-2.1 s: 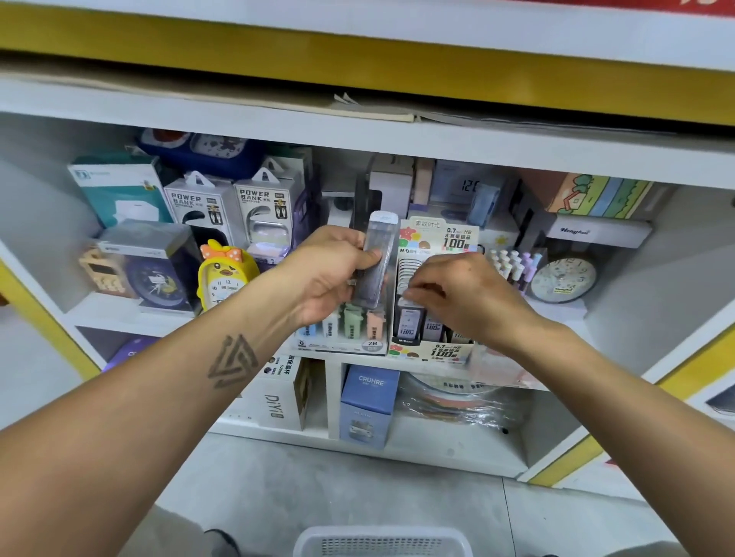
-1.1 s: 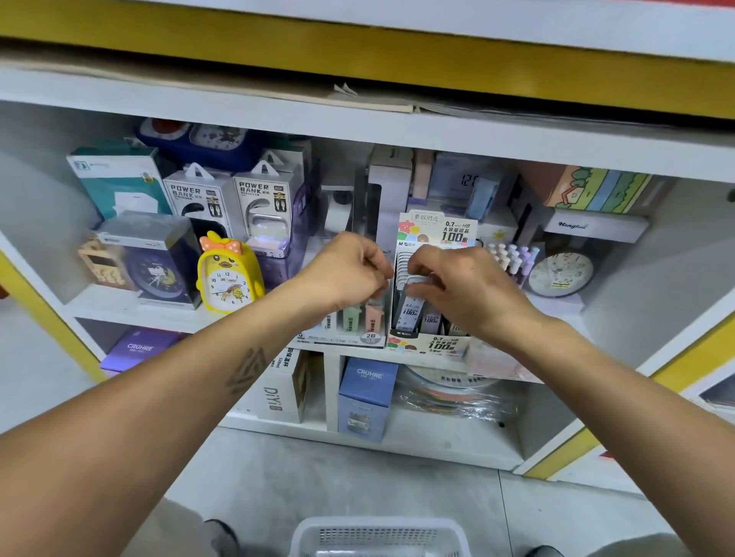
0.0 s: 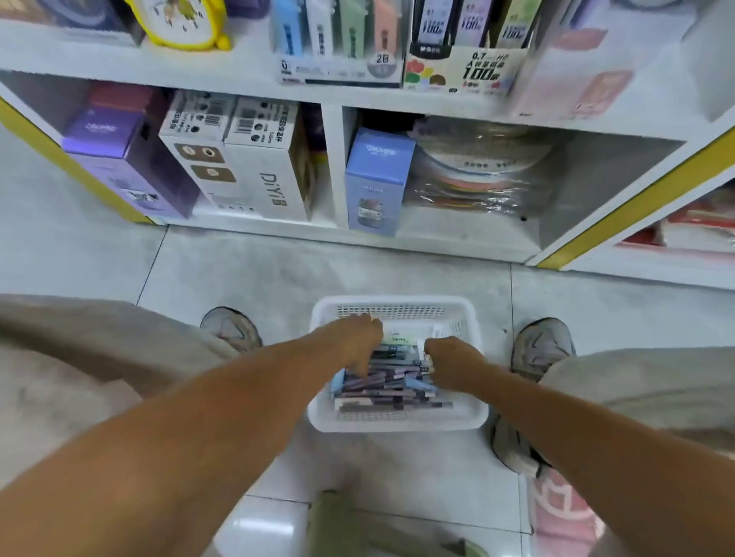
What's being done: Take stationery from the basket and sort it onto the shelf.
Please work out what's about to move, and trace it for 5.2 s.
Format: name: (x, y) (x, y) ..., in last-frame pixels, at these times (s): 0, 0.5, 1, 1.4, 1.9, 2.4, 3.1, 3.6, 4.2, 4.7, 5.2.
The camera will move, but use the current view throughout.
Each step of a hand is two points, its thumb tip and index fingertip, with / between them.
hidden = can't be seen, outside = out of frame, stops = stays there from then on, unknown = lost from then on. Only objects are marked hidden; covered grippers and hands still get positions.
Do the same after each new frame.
bunch of pastel pens: (387, 381) (403, 360) (410, 348) (388, 345) (374, 346) (513, 206) outside hidden hidden hidden hidden
grey pen: hidden hidden hidden (410, 359) (443, 318) (547, 162) outside outside outside outside outside
left hand: (358, 371)/(361, 342) (375, 401)/(386, 350) (378, 385)/(385, 359) (379, 381)/(388, 365) (378, 366)/(380, 358) (432, 245)/(432, 229) outside outside outside outside outside
right hand: (439, 370)/(435, 359) (419, 386)/(417, 369) (443, 369)/(431, 347) (438, 349)/(434, 350) (470, 311)/(466, 310) (590, 145)/(588, 132) outside outside outside outside outside

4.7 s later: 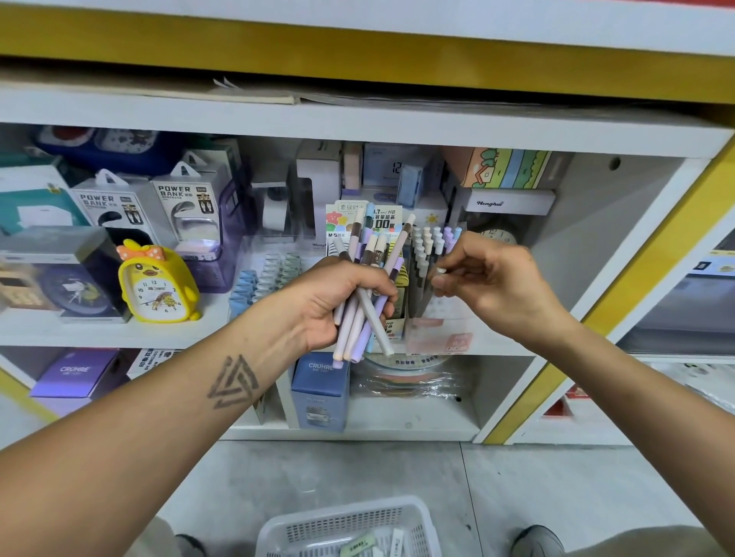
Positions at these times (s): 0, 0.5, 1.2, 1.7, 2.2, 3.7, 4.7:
bunch of pastel pens: (363, 294) (363, 294) (363, 295) (372, 297) (395, 310) (366, 276) (394, 281)
pale pink pen: hidden hidden hidden (406, 259) (441, 275) (432, 278) hidden
purple pen: hidden hidden hidden hidden hidden (393, 276) (471, 270)
left hand: (393, 302)/(395, 296) (394, 303)/(397, 297) (395, 303)/(396, 294) (403, 306)/(406, 301) (432, 321)/(439, 309) (402, 281)/(405, 278) (420, 274)/(420, 272)
right hand: (435, 283)/(444, 272) (438, 282)/(447, 274) (427, 293)/(425, 265) (439, 315)/(432, 322) (471, 228)/(468, 224) (440, 254)/(431, 252) (491, 241)/(490, 234)

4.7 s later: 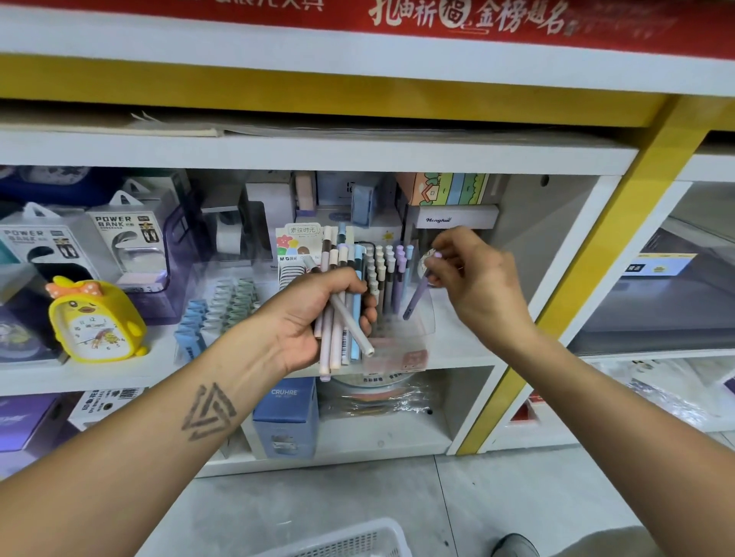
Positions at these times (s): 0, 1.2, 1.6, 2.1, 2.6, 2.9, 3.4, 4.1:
bunch of pastel pens: (341, 304) (344, 324) (335, 313) (337, 319) (331, 317) (289, 300) (218, 298) (218, 301)
light blue pen: (356, 301) (435, 273) (415, 279) (411, 273) hidden hidden hidden hidden
white pencil lead case: hidden (378, 294) (366, 284) (377, 291) (391, 292) (385, 285) (319, 306) (288, 326)
left hand: (367, 296)/(367, 294) (376, 322)/(387, 315) (364, 313)/(373, 312) (368, 318)/(373, 319) (362, 313)/(367, 306) (314, 295)/(313, 290) (247, 293)/(245, 284) (249, 298)/(247, 292)
right hand: (437, 259)/(435, 252) (462, 221)/(458, 217) (428, 260)/(431, 255) (426, 268)/(415, 255) (410, 259)/(408, 259) (397, 255)/(398, 250) (325, 281)/(325, 273) (290, 308)/(296, 305)

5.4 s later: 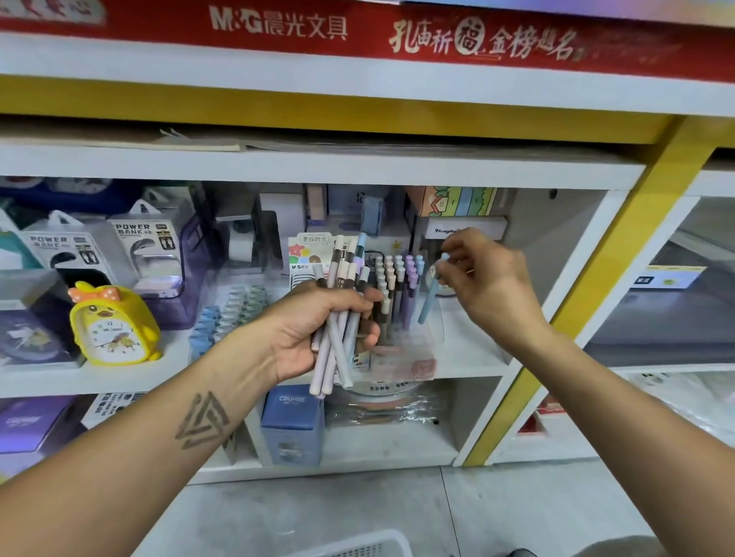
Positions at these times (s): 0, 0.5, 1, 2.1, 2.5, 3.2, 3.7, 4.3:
bunch of pastel pens: (339, 320) (347, 329) (358, 327) (355, 332) (354, 332) (349, 339) (345, 325) (346, 333)
light blue pen: (433, 289) (419, 299) hidden hidden hidden hidden hidden hidden
light blue pen: hidden (369, 326) (387, 329) (429, 295) (422, 304) hidden hidden hidden
light blue pen: hidden hidden hidden (384, 280) (384, 280) (435, 265) (423, 299) (418, 306)
left hand: (373, 313)/(385, 307) (376, 323)/(386, 326) (389, 325)/(405, 322) (384, 333)/(395, 333) (385, 333)/(396, 334) (386, 336)/(396, 334) (371, 319)/(381, 314) (383, 321)/(389, 314)
right hand: (442, 263)/(444, 251) (427, 279)/(424, 275) (400, 282)/(402, 287) (441, 273)/(445, 272) (432, 283)/(437, 284) (469, 231)/(468, 226) (432, 276)/(439, 272) (413, 271)/(412, 283)

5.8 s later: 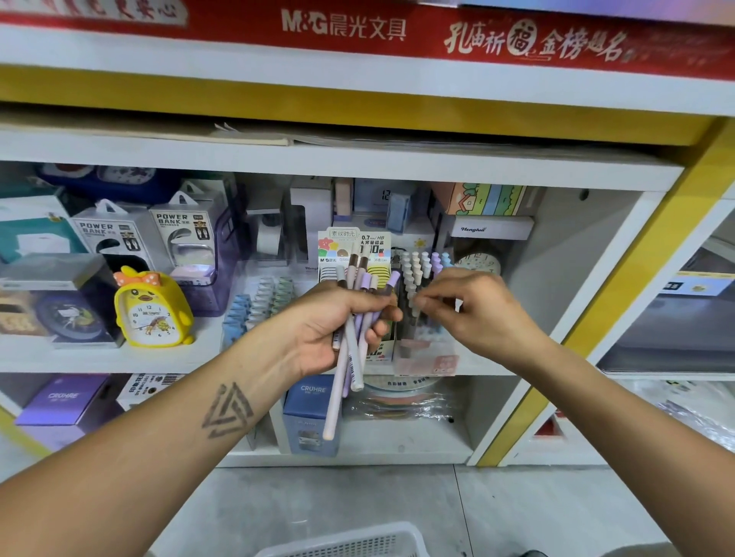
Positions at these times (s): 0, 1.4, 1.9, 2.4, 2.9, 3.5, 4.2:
bunch of pastel pens: (354, 330) (371, 337) (373, 342) (357, 333) (357, 329) (342, 293) (357, 307)
purple pen: (384, 301) (436, 300) hidden hidden hidden hidden hidden
purple pen: (362, 301) (386, 320) (393, 326) (459, 275) (444, 309) hidden hidden
pale pink pen: (339, 381) (367, 390) (365, 399) (356, 379) (362, 369) (372, 353) (445, 285)
left hand: (393, 306)/(399, 305) (406, 325)/(413, 321) (416, 328)/(431, 324) (389, 318)/(390, 306) (384, 308)/(389, 300) (360, 278)/(363, 270) (377, 287)/(383, 283)
right hand: (419, 301)/(412, 297) (442, 286)/(443, 290) (409, 289)/(411, 295) (476, 248)/(474, 246) (452, 286)/(454, 288) (356, 336)/(376, 319) (459, 257)/(462, 248)

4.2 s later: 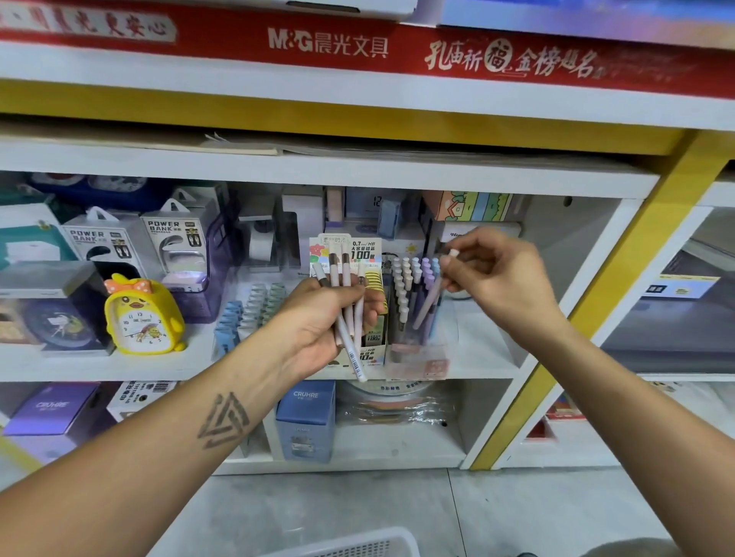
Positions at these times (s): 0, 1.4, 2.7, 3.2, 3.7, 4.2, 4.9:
bunch of pastel pens: (347, 312) (352, 322) (354, 325) (355, 325) (356, 333) (350, 326) (359, 341)
pale pink pen: (347, 293) (437, 300) (412, 313) (415, 315) hidden hidden hidden
pale pink pen: hidden (365, 297) (374, 309) (375, 309) (390, 312) (421, 310) hidden
grey pen: hidden hidden (360, 302) (361, 302) (377, 303) (372, 297) (391, 313)
left hand: (366, 293)/(373, 289) (381, 302)/(388, 303) (381, 313)/(383, 307) (383, 316)/(384, 308) (393, 316)/(407, 316) (390, 307)/(393, 312) (400, 309)/(413, 327)
right hand: (446, 262)/(450, 254) (453, 254)/(446, 248) (415, 293)/(426, 293) (422, 293)/(432, 296) (424, 267)/(420, 263) (426, 294)/(427, 280) (419, 274)/(417, 268)

